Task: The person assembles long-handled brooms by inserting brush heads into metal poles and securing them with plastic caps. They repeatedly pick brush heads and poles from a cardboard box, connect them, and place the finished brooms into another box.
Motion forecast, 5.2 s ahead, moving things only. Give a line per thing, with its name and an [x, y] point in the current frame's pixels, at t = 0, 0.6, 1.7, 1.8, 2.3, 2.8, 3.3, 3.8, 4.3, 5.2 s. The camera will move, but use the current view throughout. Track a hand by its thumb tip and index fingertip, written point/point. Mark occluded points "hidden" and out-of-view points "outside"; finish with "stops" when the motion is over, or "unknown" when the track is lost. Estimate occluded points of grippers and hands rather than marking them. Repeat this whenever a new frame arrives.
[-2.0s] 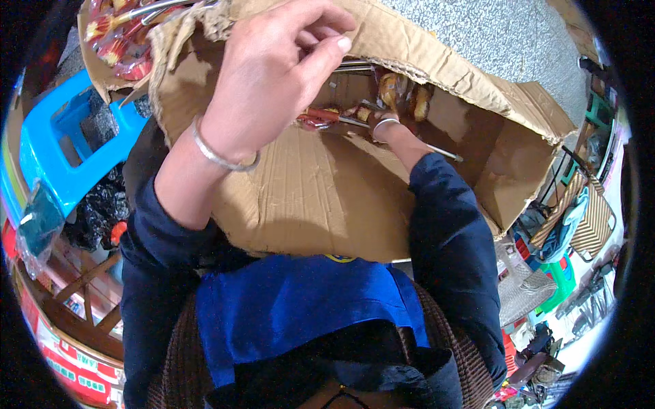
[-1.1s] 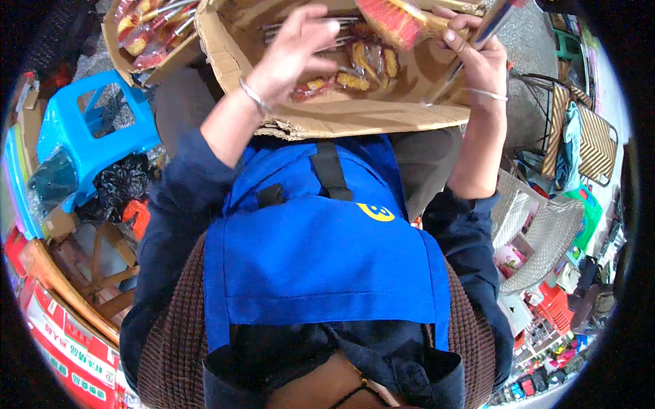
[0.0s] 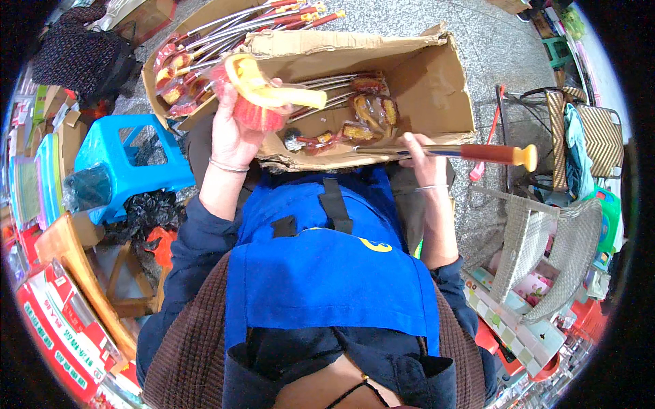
yellow brush head with red bristles: [261, 92] [230, 101] [251, 89] [253, 89] [253, 64] [233, 67] [233, 67] [245, 52] [256, 33] [250, 79]
metal pole with red grip: [438, 151] [420, 133] [416, 147] [415, 149] [401, 146] [383, 148] [372, 152] [366, 164] [366, 165] [375, 167]
left hand: [223, 87]/[254, 68] [186, 104]/[229, 77] [232, 90]/[253, 69] [234, 89]/[255, 67] [277, 86]/[293, 75] [276, 78]/[286, 75] [276, 75]/[286, 77] [289, 75]/[299, 74] [301, 75]/[320, 63] [273, 78]/[282, 78]
right hand: [410, 133]/[403, 138] [481, 138]/[468, 141] [465, 155]/[450, 155] [463, 157]/[448, 157] [453, 175]/[440, 167] [401, 173]/[382, 164] [399, 169]/[416, 150] [374, 187]/[384, 171] [375, 189]/[377, 176] [383, 183]/[389, 170]

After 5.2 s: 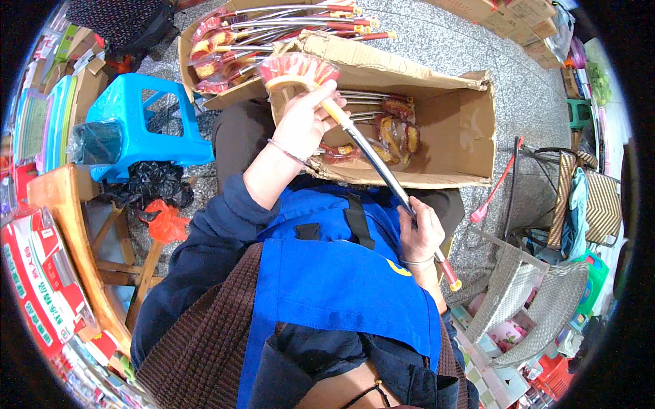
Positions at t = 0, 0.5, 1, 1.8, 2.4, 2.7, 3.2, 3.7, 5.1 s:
yellow brush head with red bristles: [302, 78] [301, 75] [303, 83] [317, 56] [310, 54] [294, 69] [302, 59] [299, 64] [252, 1]
metal pole with red grip: [401, 194] [391, 196] [406, 191] [390, 198] [390, 196] [406, 186] [399, 190] [398, 191] [347, 20]
left hand: [326, 84]/[333, 86] [337, 83]/[339, 86] [340, 88]/[342, 91] [352, 79]/[358, 76] [345, 75]/[348, 73] [332, 74]/[336, 76] [339, 72]/[341, 72] [339, 76]/[341, 78] [377, 143]/[381, 137]
right hand: [402, 210]/[411, 199] [389, 216]/[399, 205] [403, 204]/[413, 189] [399, 221]/[386, 219] [399, 216]/[388, 208] [411, 206]/[422, 194] [408, 209]/[406, 204] [404, 211]/[408, 202] [382, 41]/[392, 35]

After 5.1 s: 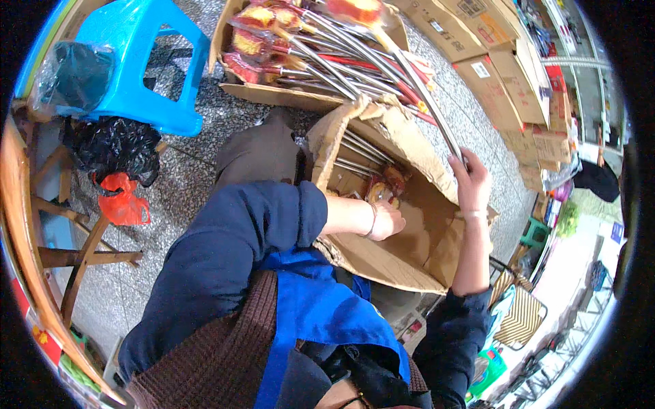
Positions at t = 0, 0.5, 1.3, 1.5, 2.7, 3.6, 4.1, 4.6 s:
metal pole with red grip: [438, 118] [382, 61] hidden hidden hidden hidden hidden hidden
metal pole with red grip: hidden hidden hidden hidden [336, 189] [425, 214] [427, 222] [410, 222]
left hand: [381, 231]/[386, 226] [387, 211]/[390, 207] [415, 138]/[419, 130] [408, 140]/[412, 133] [407, 143]/[412, 135] [374, 188]/[381, 180] [384, 184]/[387, 179] [397, 212]/[401, 204]
right hand: [450, 159]/[458, 153] [445, 128]/[453, 112] [378, 194]/[380, 189] [345, 177]/[349, 172] [331, 189]/[334, 188] [457, 225]/[447, 221] [428, 230]/[420, 225] [398, 218]/[416, 201]

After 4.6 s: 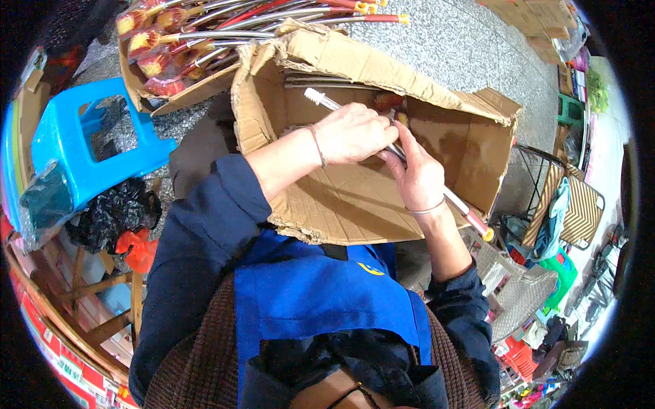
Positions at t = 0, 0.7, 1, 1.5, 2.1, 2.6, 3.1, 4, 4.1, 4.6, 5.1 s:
metal pole with red grip: [401, 155] [401, 131] [383, 136] [403, 135] [513, 186] [470, 234] [416, 274] [424, 269] [406, 271] [424, 273] [425, 269]
yellow brush head with red bristles: hidden hidden hidden [380, 156] [455, 229] [308, 145] [252, 130] [266, 132] [277, 135] [327, 149] [334, 139]
left hand: [380, 148]/[380, 137] [346, 132]/[353, 113] [344, 140]/[349, 121] [378, 118]/[385, 107] [411, 207]/[419, 171] [312, 147]/[314, 102] [253, 128]/[245, 86] [293, 148]/[253, 100] [299, 153]/[261, 100] [352, 172]/[305, 115] [352, 159]/[322, 109]
right hand: [383, 156]/[399, 126] [374, 122]/[374, 120] [362, 125]/[364, 130] [358, 142]/[361, 134] [481, 224]/[482, 189] [454, 248]/[477, 221] [405, 283]/[422, 267] [415, 270]/[430, 261] [408, 279]/[405, 263] [409, 269]/[423, 259] [409, 261]/[427, 254]

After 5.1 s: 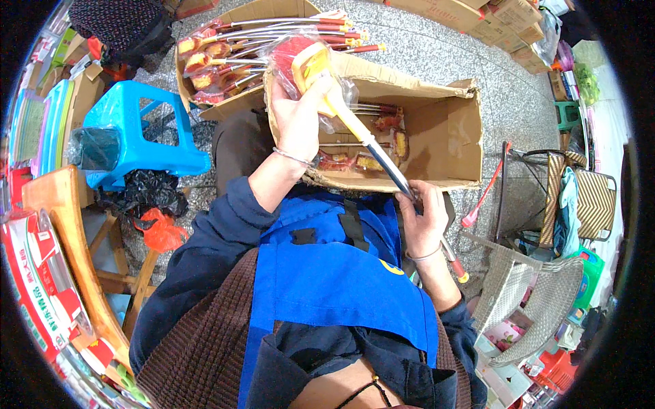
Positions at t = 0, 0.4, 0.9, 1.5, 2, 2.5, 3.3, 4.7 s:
metal pole with red grip: [416, 202] [397, 217] [399, 203] [397, 199] [415, 190] [386, 205] [398, 205] outside
yellow brush head with red bristles: [316, 74] [317, 68] [305, 63] [309, 58] [307, 62] [316, 60] [324, 69] [248, 7]
left hand: [326, 81]/[310, 61] [327, 76]/[313, 56] [314, 68]/[296, 51] [321, 69]/[301, 47] [317, 71]/[297, 54] [327, 76]/[312, 50] [334, 83]/[316, 57] [364, 93]/[361, 88]
right hand: [399, 197]/[412, 183] [397, 207]/[385, 201] [398, 214]/[396, 205] [399, 204]/[395, 208] [412, 201]/[422, 189] [398, 220]/[384, 231] [396, 222]/[397, 220] [334, 1]/outside

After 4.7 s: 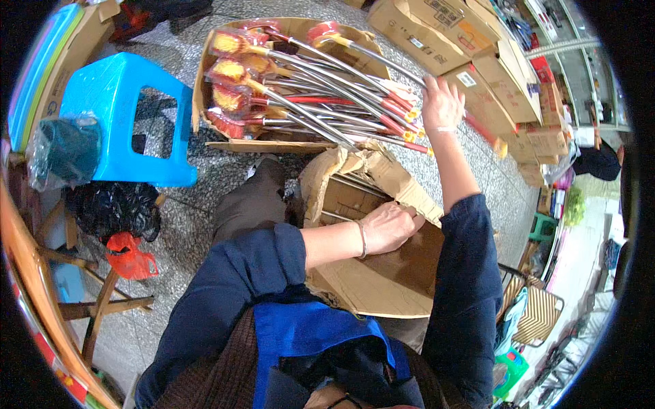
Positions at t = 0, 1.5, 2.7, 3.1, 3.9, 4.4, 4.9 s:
metal pole with red grip: [422, 83] hidden hidden hidden hidden [421, 123] [421, 123]
metal pole with red grip: hidden hidden [357, 235] [359, 238] [433, 259] [489, 276] [456, 311]
yellow brush head with red bristles: hidden hidden [348, 248] [342, 246] [430, 268] [427, 285] [376, 265]
left hand: [408, 230]/[408, 223] [394, 189]/[397, 185] [399, 186]/[402, 182] [400, 188]/[403, 183] [405, 182]/[407, 178] [394, 279]/[398, 257] [358, 255]/[366, 225]
right hand: [425, 93]/[428, 80] [340, 236]/[344, 231] [353, 234]/[356, 232] [348, 234]/[352, 232] [447, 281]/[448, 274] [450, 309]/[453, 299] [443, 332]/[450, 322]

